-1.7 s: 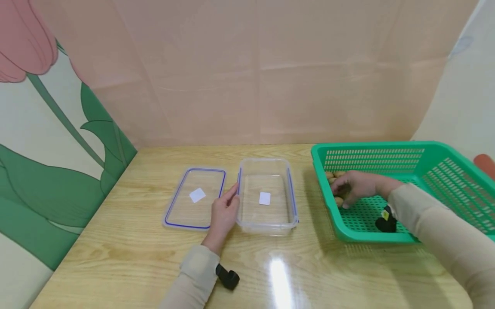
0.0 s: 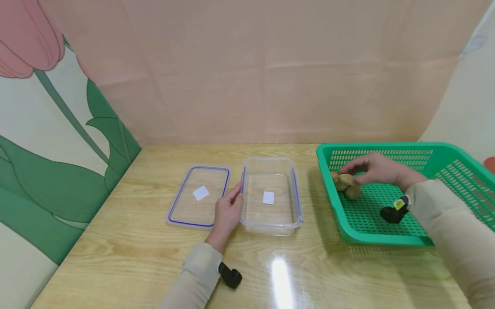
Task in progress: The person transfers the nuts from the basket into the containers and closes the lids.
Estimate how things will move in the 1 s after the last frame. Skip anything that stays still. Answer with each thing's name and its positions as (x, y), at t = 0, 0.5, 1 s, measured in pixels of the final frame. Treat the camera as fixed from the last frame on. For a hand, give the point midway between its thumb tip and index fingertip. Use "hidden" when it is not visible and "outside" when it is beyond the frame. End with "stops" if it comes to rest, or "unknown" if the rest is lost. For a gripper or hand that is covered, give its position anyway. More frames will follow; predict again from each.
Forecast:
brown walnut: (346, 179) (336, 162) (305, 156)
right hand: (354, 179) (345, 160) (315, 154)

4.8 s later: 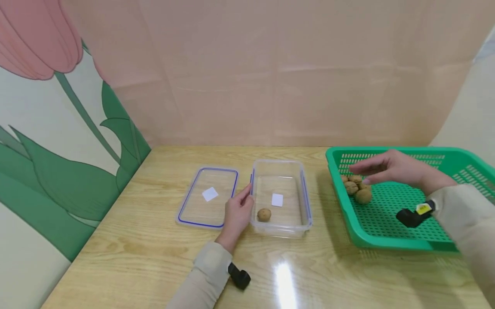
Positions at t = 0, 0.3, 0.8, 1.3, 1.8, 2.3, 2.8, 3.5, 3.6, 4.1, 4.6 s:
brown walnut: (364, 196) (364, 196) (364, 196) (363, 198) (361, 197) (360, 186) (359, 169) (348, 152) (346, 149) (330, 146) (308, 144)
right hand: (367, 175) (375, 182) (372, 193) (370, 198) (369, 197) (368, 184) (369, 166) (357, 151) (356, 149) (340, 145) (317, 142)

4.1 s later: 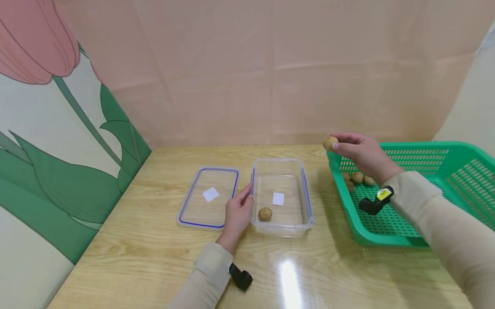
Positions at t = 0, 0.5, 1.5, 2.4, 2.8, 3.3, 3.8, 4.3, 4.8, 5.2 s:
brown walnut: (330, 143) (308, 143) (265, 167) (262, 185) (264, 188) stops
right hand: (340, 143) (317, 140) (275, 164) (270, 184) (272, 186) (273, 178) (278, 162) (302, 151) (328, 148) (351, 151)

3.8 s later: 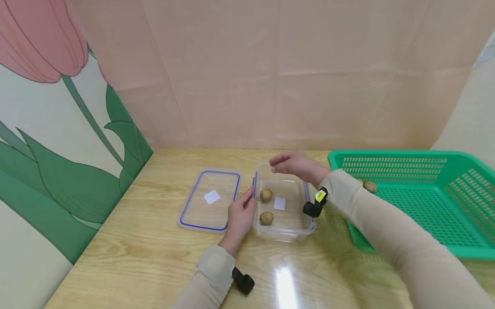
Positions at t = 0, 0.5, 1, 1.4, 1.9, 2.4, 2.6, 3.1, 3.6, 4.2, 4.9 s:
brown walnut: (370, 186) (370, 186) (370, 186) (370, 186) (370, 186) (370, 186) (370, 186) (370, 186) (369, 188) (369, 183) (369, 173)
right hand: (280, 166) (304, 156) (330, 153) (353, 156) (372, 167) (376, 174) (376, 175) (373, 181) (371, 185) (373, 181) (375, 171)

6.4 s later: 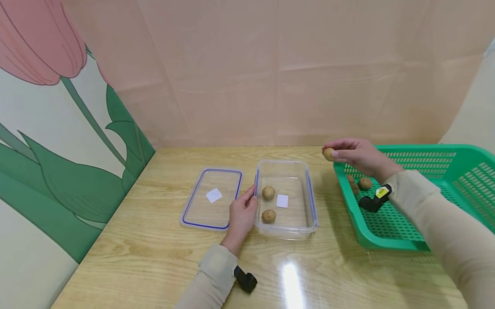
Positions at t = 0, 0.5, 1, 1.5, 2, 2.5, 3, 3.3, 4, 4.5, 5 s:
brown walnut: (329, 154) (321, 152) (304, 158) (286, 163) (272, 170) (265, 179) (266, 183) stops
right hand: (338, 151) (329, 149) (312, 155) (292, 161) (278, 167) (270, 178) (271, 180) (271, 180) (272, 176) (277, 165) (299, 153)

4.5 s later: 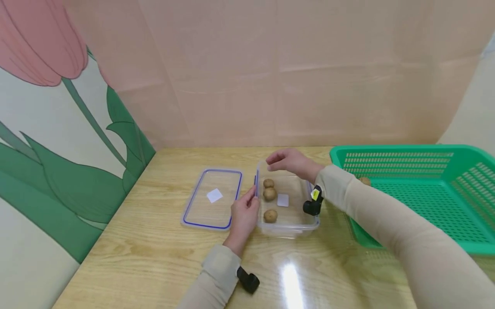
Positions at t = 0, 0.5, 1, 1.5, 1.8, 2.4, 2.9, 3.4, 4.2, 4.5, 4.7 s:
brown walnut: (364, 181) (364, 181) (364, 181) (364, 181) (364, 181) (364, 181) (363, 182) (363, 182) (364, 165) (360, 158) (358, 156)
right hand: (276, 165) (298, 153) (319, 147) (345, 151) (359, 157) (371, 172) (368, 179) (366, 182) (371, 163) (368, 158) (365, 156)

